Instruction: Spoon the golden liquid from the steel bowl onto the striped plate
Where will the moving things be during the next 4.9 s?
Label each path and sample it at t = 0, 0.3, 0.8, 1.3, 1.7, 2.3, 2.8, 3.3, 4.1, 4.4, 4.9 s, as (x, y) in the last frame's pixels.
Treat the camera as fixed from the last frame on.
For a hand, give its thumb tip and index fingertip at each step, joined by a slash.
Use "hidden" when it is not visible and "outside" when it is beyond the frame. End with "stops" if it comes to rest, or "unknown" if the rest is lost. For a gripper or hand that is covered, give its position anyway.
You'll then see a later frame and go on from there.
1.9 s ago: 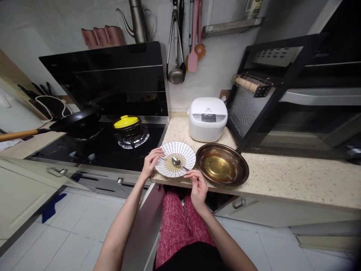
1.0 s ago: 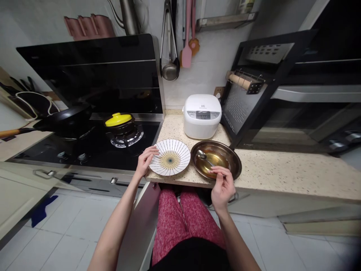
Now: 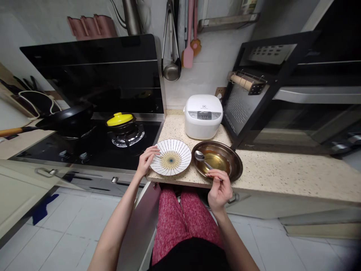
metal spoon: (206, 163) (187, 164) (179, 166) (177, 166) (177, 164) (181, 163) (201, 160) (207, 165) (205, 162) (182, 164) (177, 166)
right hand: (216, 177)/(209, 177) (199, 176)/(191, 178) (189, 174)/(183, 177) (187, 172)/(182, 176) (187, 172)/(182, 175) (196, 174)/(189, 177) (218, 175)/(211, 176) (218, 176)/(211, 178) (219, 176)/(211, 177) (195, 173)/(188, 176) (187, 172)/(182, 173)

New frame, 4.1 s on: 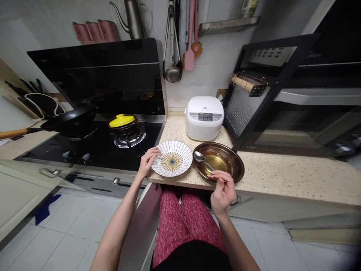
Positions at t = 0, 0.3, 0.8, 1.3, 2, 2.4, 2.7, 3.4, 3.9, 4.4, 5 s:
metal spoon: (206, 163) (183, 165) (178, 167) (177, 166) (177, 165) (180, 166) (186, 163) (212, 164) (204, 164) (187, 166) (176, 168)
right hand: (220, 178)/(212, 179) (196, 174)/(189, 177) (188, 174)/(183, 175) (186, 173)/(181, 178) (187, 174)/(182, 179) (192, 176)/(185, 180) (199, 177)/(192, 179) (218, 176)/(211, 177) (205, 177)/(198, 179) (200, 181)/(193, 183) (188, 175)/(182, 179)

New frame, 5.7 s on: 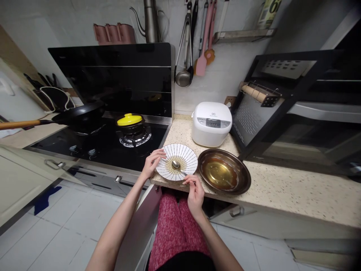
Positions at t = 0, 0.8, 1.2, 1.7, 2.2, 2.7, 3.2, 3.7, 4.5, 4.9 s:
metal spoon: (181, 171) (189, 169) (212, 172) (212, 175) (213, 176) (185, 172) (182, 172) (182, 172) (185, 169) (195, 170)
right hand: (192, 180)/(186, 184) (205, 183)/(197, 186) (230, 188)/(221, 189) (220, 190)/(213, 192) (218, 192)/(210, 193) (198, 183)/(191, 187) (193, 180)/(187, 185) (193, 179)/(187, 183) (200, 181)/(193, 184) (213, 185)/(204, 187)

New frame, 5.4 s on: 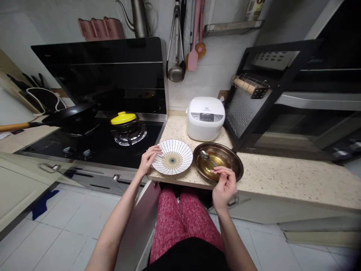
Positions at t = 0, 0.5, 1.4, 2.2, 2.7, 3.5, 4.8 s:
metal spoon: (210, 160) (206, 163) (182, 166) (179, 165) (181, 161) (207, 162) (196, 161)
right hand: (225, 172)/(216, 174) (207, 175)/(201, 177) (194, 173)/(188, 177) (190, 171)/(184, 176) (194, 172)/(188, 175) (223, 174)/(215, 176) (210, 176)/(202, 178)

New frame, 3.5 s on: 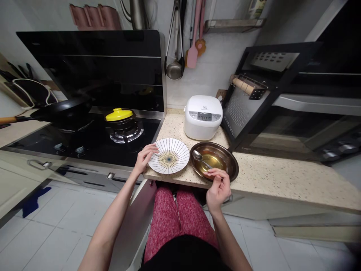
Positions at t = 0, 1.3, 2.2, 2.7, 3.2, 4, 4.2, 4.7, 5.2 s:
metal spoon: (204, 162) (193, 161) (176, 164) (175, 164) (173, 164) (187, 163) (198, 162) (206, 164) (200, 166)
right hand: (219, 174)/(211, 176) (206, 176)/(198, 178) (187, 172)/(181, 176) (186, 171)/(180, 175) (188, 170)/(182, 175) (207, 173)/(200, 177) (218, 174)/(211, 177) (217, 176)/(210, 179) (203, 183)/(194, 184)

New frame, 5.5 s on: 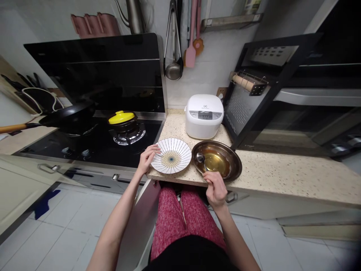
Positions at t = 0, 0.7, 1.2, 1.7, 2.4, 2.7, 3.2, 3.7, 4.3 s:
metal spoon: (204, 165) (181, 162) (179, 162) (175, 165) (181, 161) (196, 159) (211, 160) (206, 165) (209, 164)
right hand: (209, 180)/(202, 180) (191, 170)/(185, 174) (190, 168)/(184, 172) (190, 167)/(186, 173) (201, 169)/(195, 174) (217, 170)/(211, 174) (224, 171)/(217, 174) (212, 178)/(205, 181) (217, 178)/(209, 180)

